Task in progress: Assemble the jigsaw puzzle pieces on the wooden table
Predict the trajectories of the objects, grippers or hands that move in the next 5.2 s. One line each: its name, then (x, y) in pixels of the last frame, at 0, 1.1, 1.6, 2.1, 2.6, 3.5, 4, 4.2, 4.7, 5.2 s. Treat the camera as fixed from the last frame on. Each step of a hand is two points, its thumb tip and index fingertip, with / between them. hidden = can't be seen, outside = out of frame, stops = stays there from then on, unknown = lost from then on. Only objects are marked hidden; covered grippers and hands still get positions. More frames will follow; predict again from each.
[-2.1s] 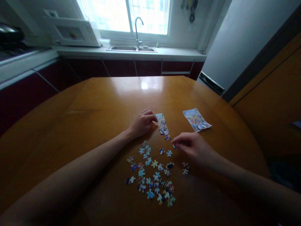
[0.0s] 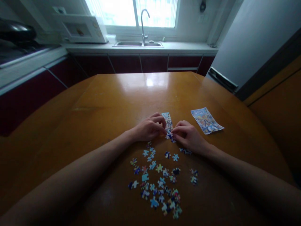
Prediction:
blue and white jigsaw piece: (169, 135) (171, 127) (171, 127) (171, 128) (172, 128) (170, 130) (172, 130) (172, 129) (171, 134) (168, 137)
left hand: (162, 131)/(168, 136) (165, 126)/(168, 127) (170, 128)/(170, 129) (170, 130)/(173, 128) (169, 130)/(171, 130) (173, 132)/(168, 131) (171, 133)/(170, 131) (170, 133)/(170, 133) (170, 136)/(170, 137) (166, 138)/(168, 139)
right hand: (174, 134)/(171, 135) (173, 129)/(173, 125) (171, 130)/(169, 126) (175, 127)/(175, 127) (171, 130)/(173, 129) (174, 134)/(169, 134) (176, 135)/(173, 136) (177, 134)/(173, 135) (174, 136)/(172, 137) (172, 138)/(174, 142)

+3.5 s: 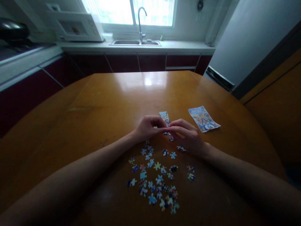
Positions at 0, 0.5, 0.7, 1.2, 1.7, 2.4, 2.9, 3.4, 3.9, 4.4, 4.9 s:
blue and white jigsaw piece: (168, 129) (169, 129) (169, 128) (168, 133) (166, 136) stops
left hand: (170, 130)/(165, 130) (168, 132)/(167, 130) (168, 131)/(168, 131) (167, 135)/(168, 135) (164, 136)/(166, 138) (163, 137)/(166, 139) (164, 139)/(166, 138) (167, 140)/(168, 135) (167, 139)/(171, 131) (167, 138)/(170, 131) (165, 137)/(167, 135)
right hand: (172, 133)/(167, 132) (174, 133)/(170, 134) (174, 133)/(170, 133) (172, 134)/(169, 135) (170, 137)/(171, 140) (170, 136)/(171, 140) (170, 137)/(171, 140) (170, 137)/(170, 139) (171, 137)/(171, 138) (170, 136)/(169, 139) (170, 136)/(172, 140)

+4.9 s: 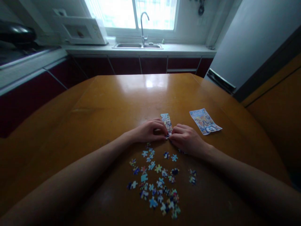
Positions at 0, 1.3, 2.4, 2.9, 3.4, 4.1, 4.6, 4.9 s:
left hand: (167, 140)/(168, 137) (167, 140)/(168, 140) (164, 136)/(161, 141) (164, 136)/(161, 141) (165, 138)/(164, 142) (163, 133)/(155, 138) (164, 134)/(158, 139) (165, 136)/(160, 140)
right hand: (172, 138)/(173, 143) (178, 135)/(172, 139) (179, 130)/(174, 134) (176, 136)/(169, 139) (175, 137)/(169, 141) (177, 132)/(173, 136) stops

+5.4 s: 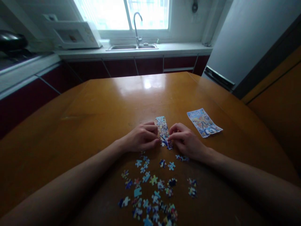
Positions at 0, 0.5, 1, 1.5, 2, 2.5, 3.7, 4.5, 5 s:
left hand: (159, 141)/(159, 146) (161, 145)/(165, 145) (156, 133)/(163, 135) (158, 134)/(162, 136) (158, 134)/(160, 138) (160, 134)/(159, 139) (159, 134)/(155, 141) (160, 135)/(152, 141) (160, 135)/(152, 142)
right hand: (173, 139)/(168, 144) (172, 141)/(166, 146) (173, 134)/(171, 139) (175, 134)/(171, 137) (174, 134)/(171, 137) (173, 138)/(169, 139) (178, 135)/(172, 137) outside/(169, 225) outside

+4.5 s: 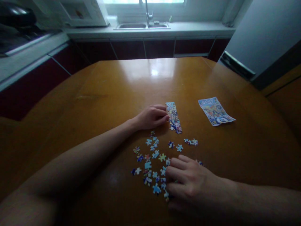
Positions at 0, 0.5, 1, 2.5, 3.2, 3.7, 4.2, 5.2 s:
left hand: (170, 118)/(161, 124) (169, 118)/(160, 124) (169, 118)/(161, 124) (170, 118)/(160, 124) (170, 122)/(169, 127) (170, 127)/(173, 131) (171, 132)/(175, 134) (170, 117)/(170, 121)
right hand: (166, 202)/(174, 193) (169, 196)/(170, 194) (167, 199)/(172, 197) (171, 166)/(170, 173) (174, 129)/(173, 133) (183, 121)/(176, 122) (183, 122)/(177, 125) (174, 127)/(172, 119)

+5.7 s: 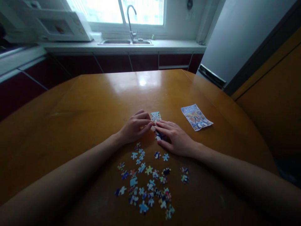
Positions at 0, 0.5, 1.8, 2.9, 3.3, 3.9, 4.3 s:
left hand: (153, 124)/(154, 128) (159, 138)/(158, 142) (159, 134)/(161, 136) (157, 141)/(160, 141) stops
right hand: (159, 142)/(152, 127) (163, 133)/(157, 124) (167, 125)/(162, 125) (166, 131)/(160, 128) stops

